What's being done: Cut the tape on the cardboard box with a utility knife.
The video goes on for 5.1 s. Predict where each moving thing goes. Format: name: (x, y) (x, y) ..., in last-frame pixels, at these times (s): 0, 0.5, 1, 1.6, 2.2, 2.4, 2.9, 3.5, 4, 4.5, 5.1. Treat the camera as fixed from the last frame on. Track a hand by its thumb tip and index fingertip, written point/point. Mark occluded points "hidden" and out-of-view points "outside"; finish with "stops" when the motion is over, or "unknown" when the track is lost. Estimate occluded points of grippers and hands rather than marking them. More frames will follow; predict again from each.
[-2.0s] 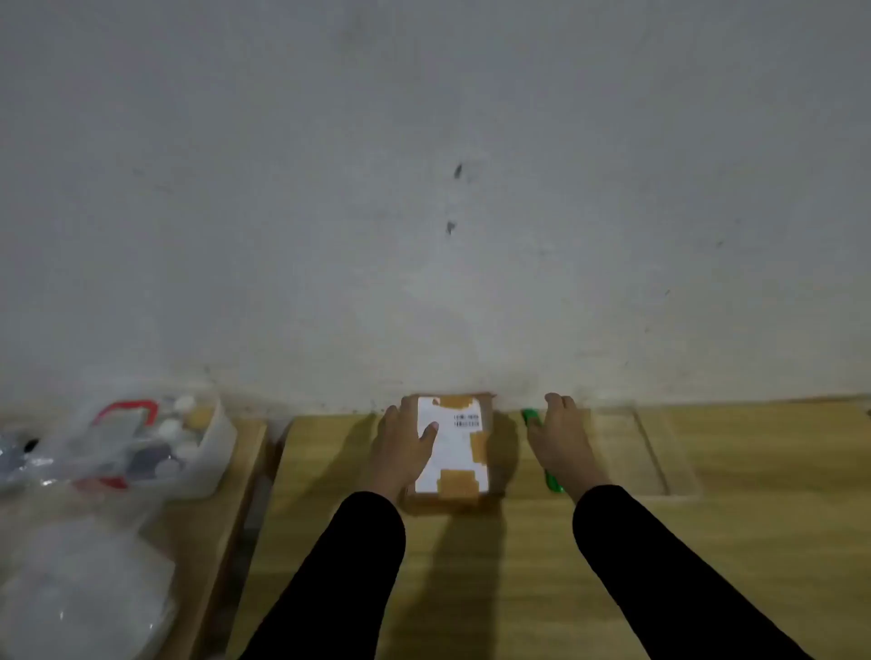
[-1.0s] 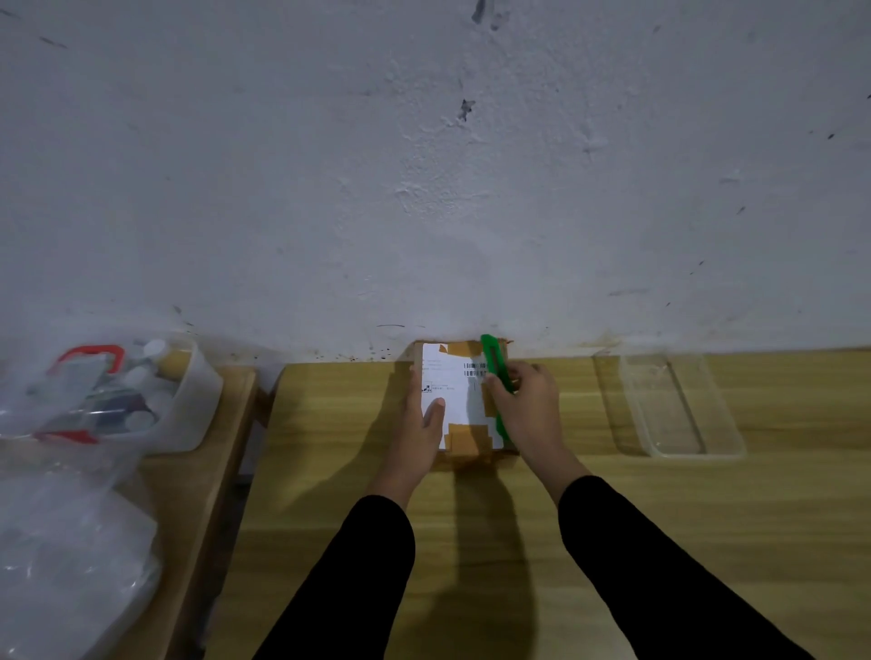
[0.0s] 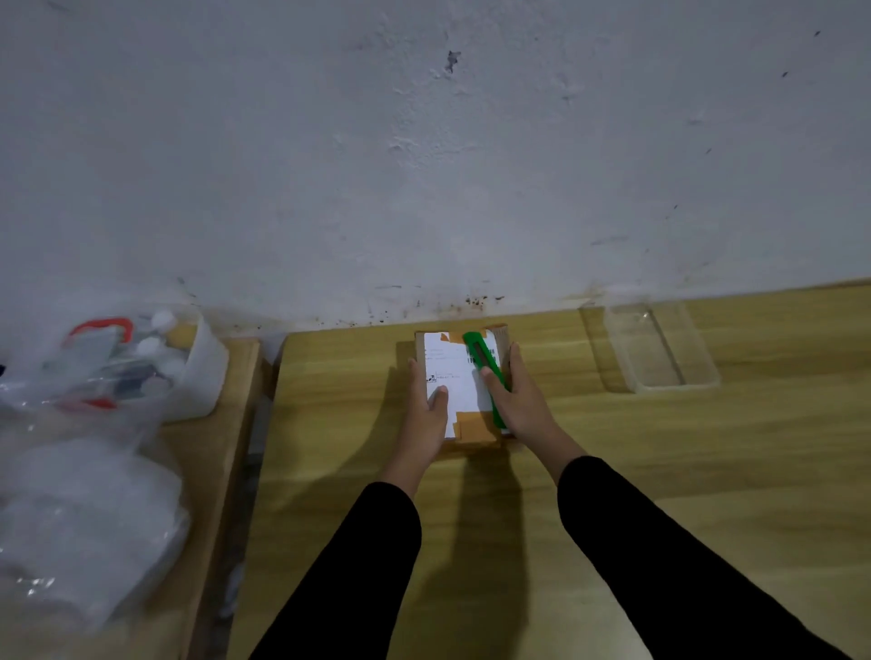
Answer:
cardboard box with white label: (464, 388) (523, 494) (495, 445) (480, 421) (481, 418) (480, 417) (502, 431) (525, 436) (539, 442) stops
green utility knife: (487, 376) (566, 476) (584, 415) (562, 391) (549, 382) (563, 394) (628, 426) (646, 438) (638, 436) (624, 440) (638, 459)
left hand: (443, 387)/(411, 357) (493, 503)/(459, 464) (456, 430)/(437, 397) (429, 403)/(399, 377) (428, 401)/(396, 380) (427, 402)/(395, 381) (450, 431)/(411, 412) (507, 461)/(461, 439) (540, 469)/(475, 427) stops
right hand: (484, 365)/(517, 338) (553, 481)/(576, 431) (578, 428)/(586, 381) (567, 402)/(560, 370) (557, 387)/(541, 370) (578, 398)/(555, 389) (641, 436)/(626, 407) (658, 449)/(645, 419) (649, 444)/(634, 416) (636, 447)/(625, 419) (651, 464)/(618, 456)

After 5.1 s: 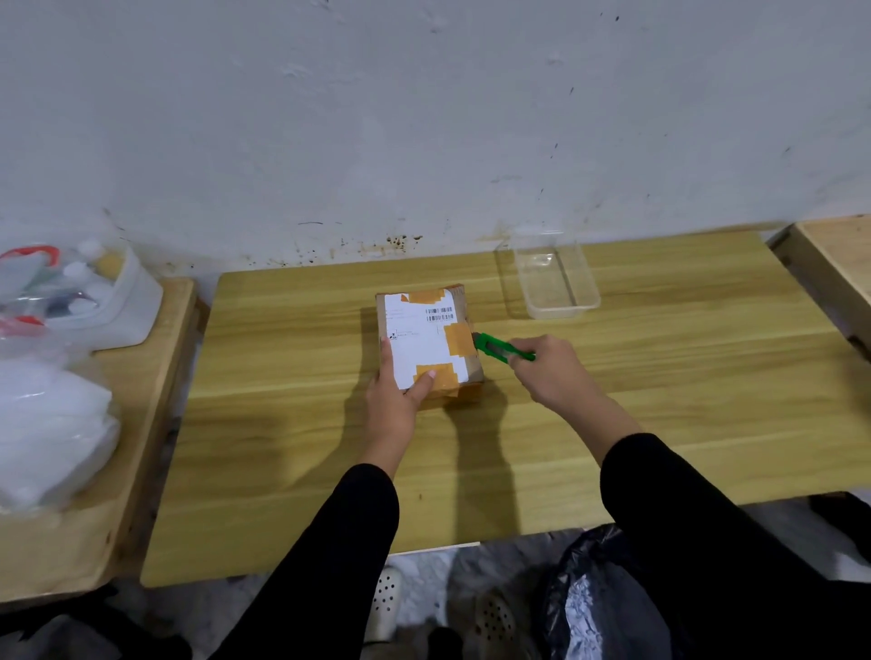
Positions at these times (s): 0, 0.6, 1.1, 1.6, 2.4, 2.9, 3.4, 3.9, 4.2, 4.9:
cardboard box with white label: (427, 343) (439, 352) (444, 352) (421, 325) (425, 333) stops
green utility knife: (506, 350) (544, 363) (533, 345) (536, 332) (506, 318) (501, 316) (498, 316) (506, 334) (514, 357) (534, 349)
left hand: (431, 366)/(384, 334) (421, 368)/(392, 341) (425, 324)/(411, 289) (394, 317)/(360, 300) (413, 346)/(373, 315) (411, 346)/(373, 315) (412, 346)/(371, 317) (415, 347)/(373, 318) (415, 348)/(373, 319) (393, 365)/(362, 352)
right hand: (518, 354)/(495, 352) (558, 373)/(554, 350) (540, 349)/(540, 329) (544, 336)/(541, 316) (515, 323)/(502, 311) (507, 320)/(500, 312) (508, 320)/(501, 321) (520, 339)/(513, 340) (527, 368)/(521, 360) (539, 352)/(543, 335)

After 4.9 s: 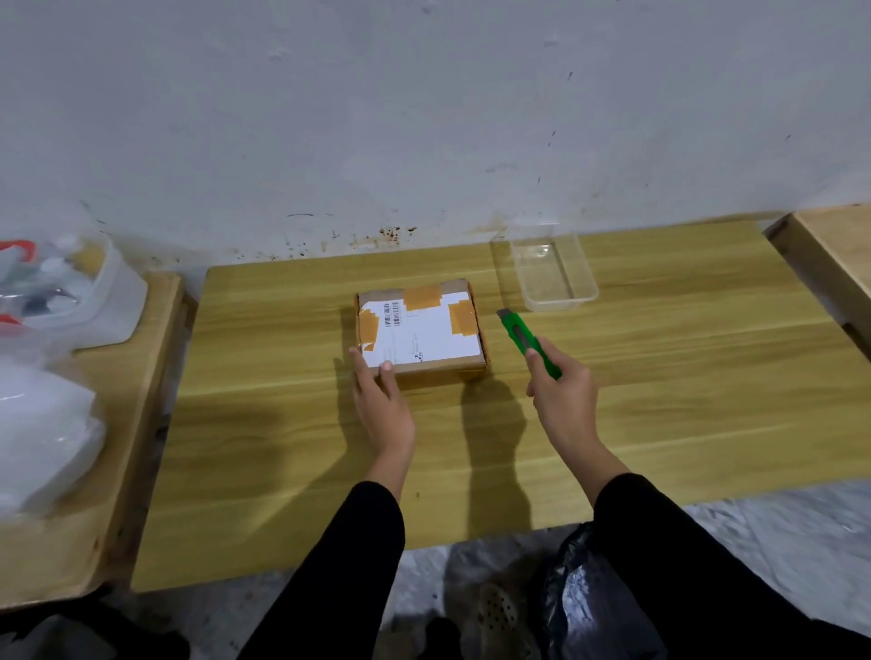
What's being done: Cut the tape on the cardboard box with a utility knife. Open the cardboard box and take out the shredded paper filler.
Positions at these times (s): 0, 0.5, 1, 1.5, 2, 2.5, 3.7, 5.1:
cardboard box with white label: (419, 332) (393, 318) (393, 300) (394, 298) (394, 301) (393, 299) (415, 352) (416, 351)
green utility knife: (528, 344) (504, 327) (477, 271) (476, 262) (468, 263) (474, 273) stops
left hand: (383, 362)/(352, 349) (339, 310)/(310, 303) (345, 271)/(325, 253) (349, 270)/(331, 252) (349, 275)/(329, 256) (369, 326)/(346, 304) (354, 358)/(350, 341) (354, 356)/(349, 337)
right hand: (533, 348)/(537, 330) (506, 342)/(512, 315) (481, 285)/(487, 264) (479, 275)/(487, 257) (475, 270)/(482, 262) (406, 244)/(397, 237) (445, 372)/(444, 373) (453, 295)/(461, 282)

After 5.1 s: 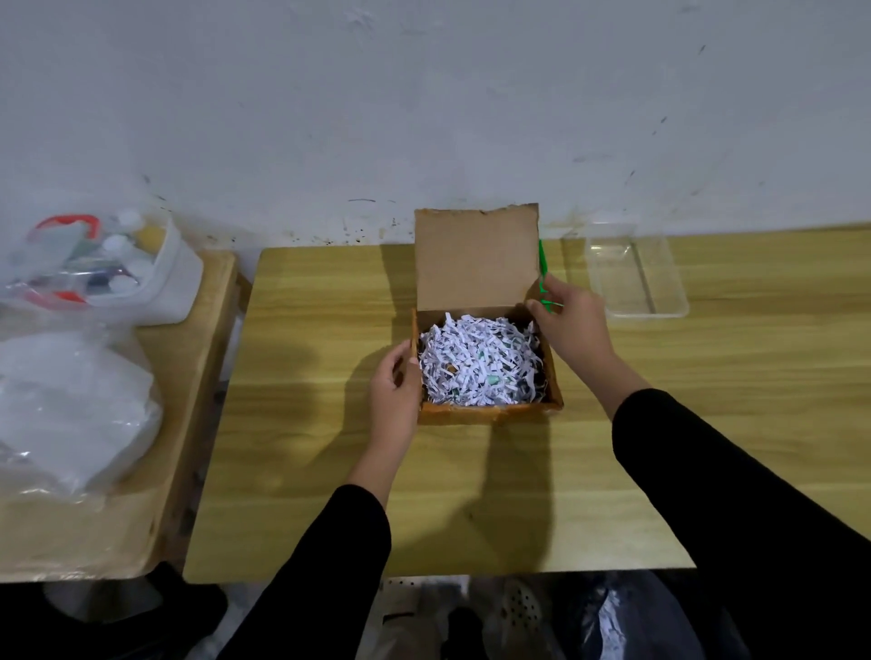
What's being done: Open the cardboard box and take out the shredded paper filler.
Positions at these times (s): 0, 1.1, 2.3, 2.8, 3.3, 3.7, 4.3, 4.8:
bundle of shredded white paper: (479, 361) (486, 366) (489, 366) (524, 319) (734, 378) (686, 411) (688, 414) (689, 406)
left hand: (415, 361)/(409, 338) (480, 403)/(473, 332) (470, 384)/(471, 339) (508, 347)/(510, 284) (734, 401)/(735, 338) (703, 438)/(703, 364) (695, 429)/(700, 355) (713, 385)/(707, 345)
right hand: (527, 301)/(537, 285) (485, 394)/(487, 331) (490, 392)/(493, 337) (524, 368)/(531, 292) (740, 416)/(756, 350) (682, 446)/(701, 372) (725, 447)/(728, 368) (738, 382)/(729, 331)

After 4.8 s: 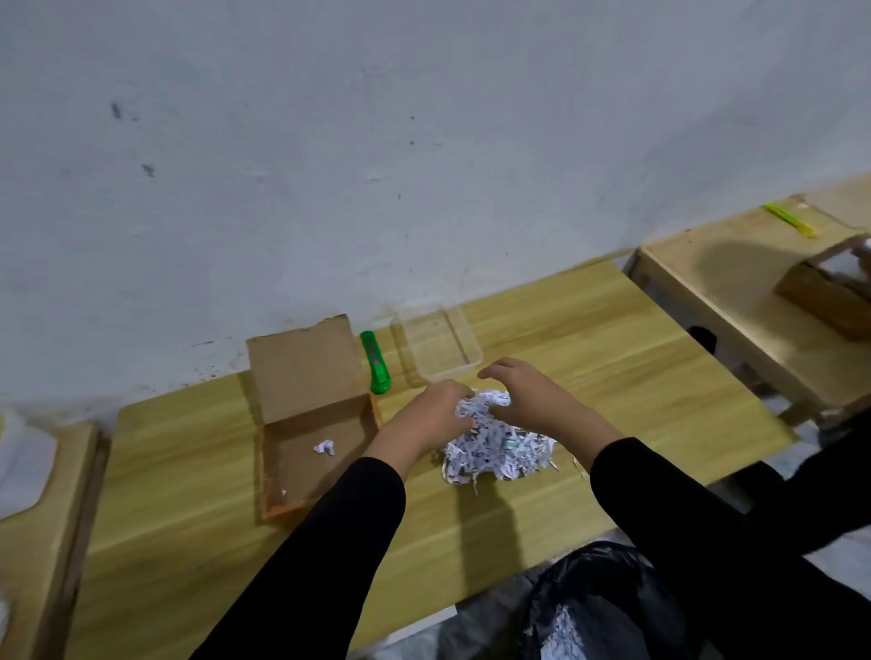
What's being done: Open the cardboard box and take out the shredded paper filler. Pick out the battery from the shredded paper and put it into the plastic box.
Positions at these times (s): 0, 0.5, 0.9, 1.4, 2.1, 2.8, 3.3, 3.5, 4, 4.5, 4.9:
small white paper scrap: (324, 448) (324, 448) (302, 472) (283, 481) (293, 437) hidden hidden hidden hidden hidden hidden
bunch of mint-green and dark batteries: hidden hidden hidden hidden hidden hidden hidden (503, 415) (503, 415) (555, 422) (570, 417)
left hand: (474, 415)/(472, 385) (282, 430)/(268, 412) (265, 446)/(258, 423) (262, 453)/(256, 426) (259, 450)/(253, 426) (500, 445)/(497, 411) (478, 423)/(489, 397) (452, 434)/(451, 406) (484, 428)/(485, 401) (472, 456)/(451, 416) (486, 454)/(480, 411)
right hand: (491, 407)/(479, 371) (344, 438)/(333, 418) (300, 488)/(292, 456) (281, 480)/(276, 479) (285, 434)/(286, 436) (507, 424)/(508, 413) (517, 412)/(505, 399) (527, 422)/(517, 403) (516, 437)/(505, 416) (561, 422)/(555, 408) (507, 442)/(503, 412)

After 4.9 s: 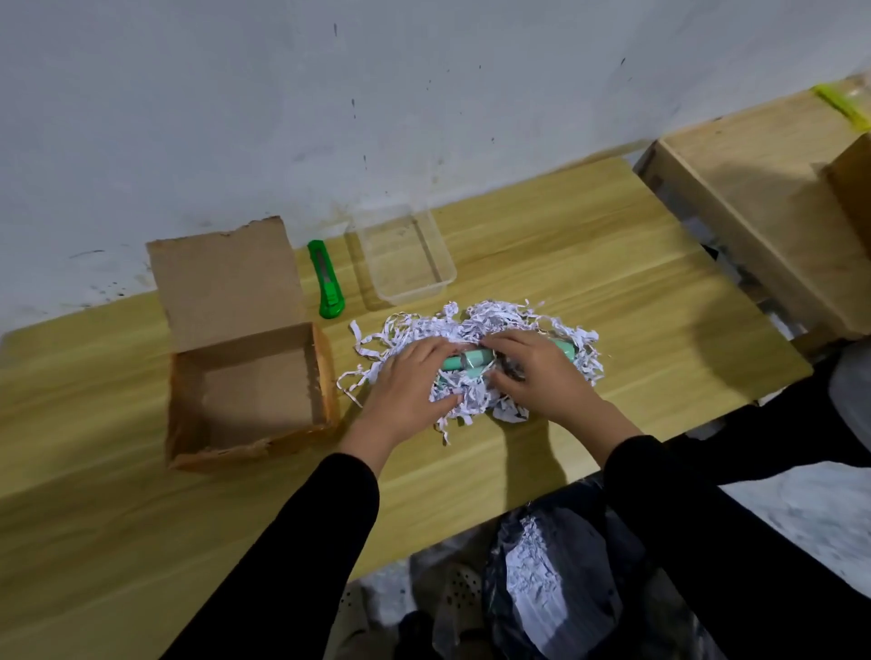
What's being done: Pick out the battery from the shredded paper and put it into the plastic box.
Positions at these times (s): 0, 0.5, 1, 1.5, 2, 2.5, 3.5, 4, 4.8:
bundle of shredded white paper: (465, 361) (465, 363) (471, 361) (465, 367) (465, 367) (465, 367) (465, 367) (459, 354) (441, 361)
bunch of mint-green and brown batteries: (468, 361) (468, 361) (468, 361) (471, 365) (489, 316) (490, 234) (448, 226) (459, 235) (459, 235)
left hand: (461, 390)/(456, 338) (452, 409)/(429, 335) (463, 411)/(426, 336) (465, 417)/(424, 337) (462, 419)/(423, 339) (462, 411)/(423, 336) (447, 401)/(417, 340) (494, 367)/(479, 342) (517, 390)/(500, 348)
right hand: (488, 375)/(485, 340) (492, 361)/(479, 340) (511, 377)/(508, 329) (493, 386)/(471, 345) (491, 345)/(493, 293) (483, 259)/(500, 250) (464, 246)/(476, 237) (570, 304)/(566, 295) (564, 353)/(575, 329)

